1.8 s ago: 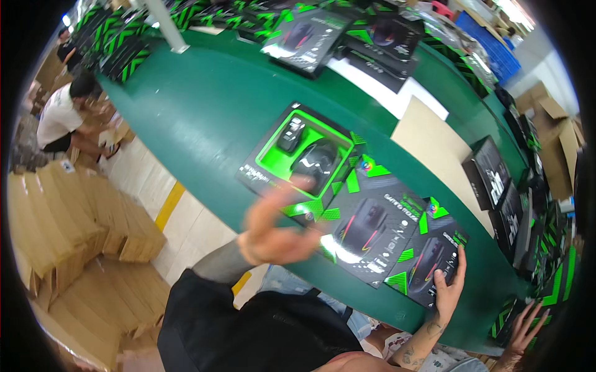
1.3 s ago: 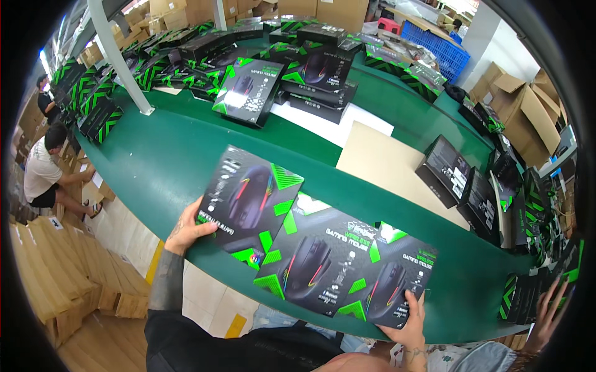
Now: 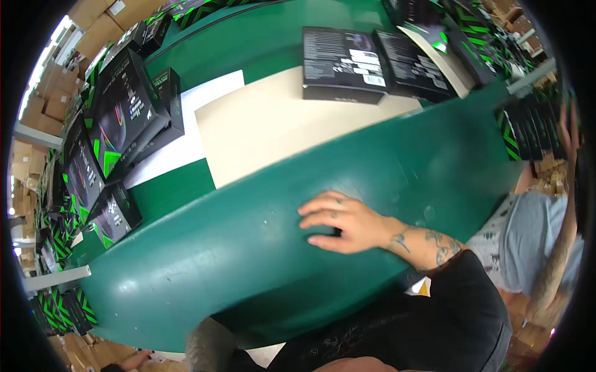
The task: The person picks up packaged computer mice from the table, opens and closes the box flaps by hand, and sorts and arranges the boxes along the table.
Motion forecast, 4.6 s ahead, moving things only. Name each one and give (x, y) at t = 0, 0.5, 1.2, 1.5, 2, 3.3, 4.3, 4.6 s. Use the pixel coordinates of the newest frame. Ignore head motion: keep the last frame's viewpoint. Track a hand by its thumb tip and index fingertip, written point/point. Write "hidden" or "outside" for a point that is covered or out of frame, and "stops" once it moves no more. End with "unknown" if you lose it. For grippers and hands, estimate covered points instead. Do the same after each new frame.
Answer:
black and green mouse box: (82, 167) (82, 167) (82, 167) (77, 171) (111, 117) stops
black and green mouse box: (126, 110) (126, 110) (126, 110) (126, 110) (199, 92) (189, 71) stops
black and green mouse box: (343, 63) (343, 63) (343, 63) (343, 63) (343, 63) (226, 153) (288, 264) (280, 250)
black and green mouse box: (414, 65) (414, 65) (414, 65) (414, 65) (414, 65) (347, 113) (379, 226) (411, 263)
right hand: (314, 241)/(306, 226) (317, 231)/(312, 220) (313, 213)/(314, 204) (327, 213)/(325, 203) (326, 214)/(325, 203) (384, 103)/(382, 87) (382, 179)/(390, 151) (464, 153)/(391, 106)

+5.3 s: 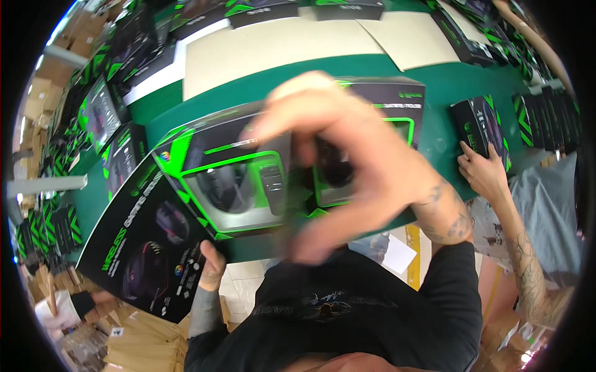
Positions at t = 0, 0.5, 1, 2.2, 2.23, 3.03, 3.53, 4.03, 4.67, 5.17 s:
black and green mouse box: (233, 177) (256, 157) (106, 33) hidden hidden hidden hidden hidden hidden hidden
black and green mouse box: (363, 139) (363, 141) outside hidden hidden hidden hidden hidden hidden hidden
black and green mouse box: (126, 158) (126, 158) (126, 158) (254, 130) (261, 118) (172, 26) stops
left hand: (216, 234)/(208, 213) (255, 236)/(228, 191) (140, 117)/(96, 97) (209, 173)/(197, 132) (210, 164)/(201, 125) (231, 90)/(226, 73) (230, 88)/(223, 73) (239, 93)/(235, 80) (237, 90)/(234, 77) unknown
right hand: (318, 239)/(270, 136) (399, 203)/(399, 130) (365, 55)/(377, 16) (308, 176)/(319, 93) (317, 167)/(333, 87) (327, 133)/(324, 103) (331, 133)/(325, 105) (335, 128)/(332, 102) (338, 128)/(333, 102) (378, 11)/outside

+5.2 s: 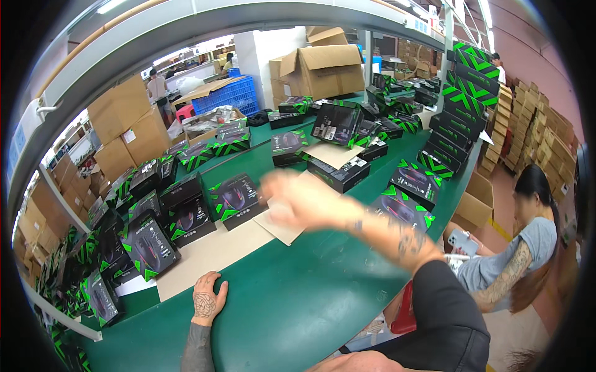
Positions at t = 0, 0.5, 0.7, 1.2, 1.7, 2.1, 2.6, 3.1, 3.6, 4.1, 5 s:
black and green mouse box: (402, 209) (402, 209) (402, 209) (402, 209) (398, 212) (345, 229) (276, 248) (320, 302) (298, 240) (290, 246) (193, 213)
black and green mouse box: (416, 181) (416, 181) (416, 181) (416, 181) (416, 181) (416, 181) (416, 181) (416, 181) (416, 181) (414, 174) (371, 258)

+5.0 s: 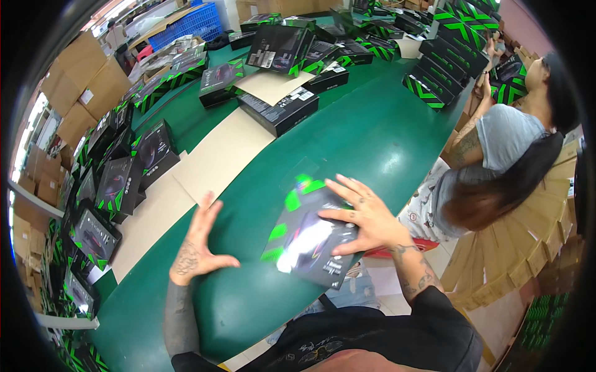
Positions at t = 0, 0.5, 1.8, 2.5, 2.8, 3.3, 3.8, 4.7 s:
black and green mouse box: (312, 232) (254, 238) (232, 197) (96, 189) stops
black and green mouse box: (279, 49) (279, 49) (279, 49) (276, 47) (267, 61) (290, 50) stops
black and green mouse box: (222, 78) (222, 78) (222, 78) (222, 78) (210, 81) (204, 73) (206, 95) (253, 183)
black and green mouse box: hidden hidden hidden hidden hidden (208, 96) (218, 124) hidden
black and green mouse box: (279, 109) (279, 109) (279, 109) (279, 109) (279, 109) (261, 101) (231, 136) (210, 244)
left hand: (238, 264)/(216, 203) (262, 294)/(214, 235) (211, 233)/(188, 209) (182, 121)/(161, 112) (197, 90)/(186, 100) (192, 83)/(190, 85) (170, 119)/(181, 119) (191, 252)/(162, 244)
right hand: (336, 237)/(327, 201) (259, 202)/(264, 180) (287, 143)/(266, 139) (294, 50)/(322, 44) (283, 52)/(298, 51) (289, 92)/(294, 94) (261, 80)/(255, 93) (294, 157)/(279, 162)

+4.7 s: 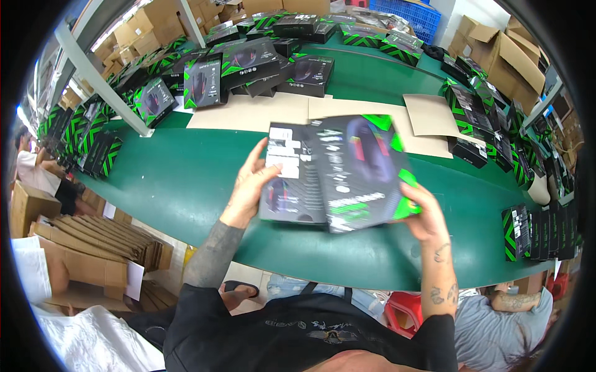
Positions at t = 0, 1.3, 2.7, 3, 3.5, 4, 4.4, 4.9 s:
black and green mouse box: (363, 172) hidden (417, 223) (416, 222) (415, 221) (414, 221) (419, 221) (424, 222)
black and green mouse box: (293, 175) (307, 181) (283, 174) (283, 174) (283, 174) (280, 179) (278, 184) (272, 199)
left hand: (278, 165)/(263, 139) (298, 215)/(310, 182) (323, 244)/(320, 190) (322, 240)/(329, 187) (406, 266)/(437, 256) (275, 217)/(254, 170) (245, 203)/(233, 184) (231, 236)/(225, 226)
right hand: (405, 187)/(392, 179) (330, 164)/(342, 146) (460, 188)/(450, 178) unknown

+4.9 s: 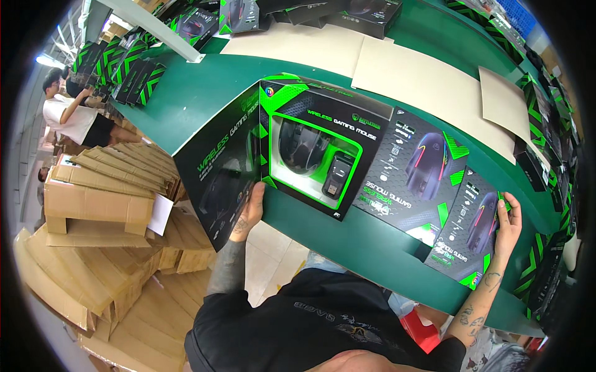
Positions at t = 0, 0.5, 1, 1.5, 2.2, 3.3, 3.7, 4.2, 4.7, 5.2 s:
black and green mouse box: (473, 230) (472, 226) (497, 191) (497, 136) (478, 57) (478, 57) (457, 48) outside (377, 1) hidden
black and green mouse box: (414, 181) (417, 172) (434, 138) (434, 75) (424, 13) (424, 13) (424, 13) (424, 13) hidden hidden
black and green mouse box: (319, 149) (332, 133) (337, 83) outside outside outside outside hidden hidden hidden
beige paper sheet: (504, 104) (504, 104) (504, 104) (504, 104) (504, 104) (504, 104) (504, 104) (476, 78) outside (392, 17)
left hand: (261, 182)/(257, 170) (293, 169)/(292, 122) (302, 125)/(272, 59) (341, 8)/outside (383, 95)/(378, 76) (412, 84)/(426, 59) (441, 37)/(426, 41) outside (422, 114)/(428, 103) (468, 92)/(456, 68)
right hand: (502, 203)/(504, 194) (444, 280)/(489, 226) (477, 216)/(507, 197) (473, 112)/(482, 94) (475, 152)/(481, 141) (464, 141)/(473, 129) (511, 136)/(523, 141) (491, 101)/(498, 77) (411, 6)/outside (534, 89)/(541, 106)

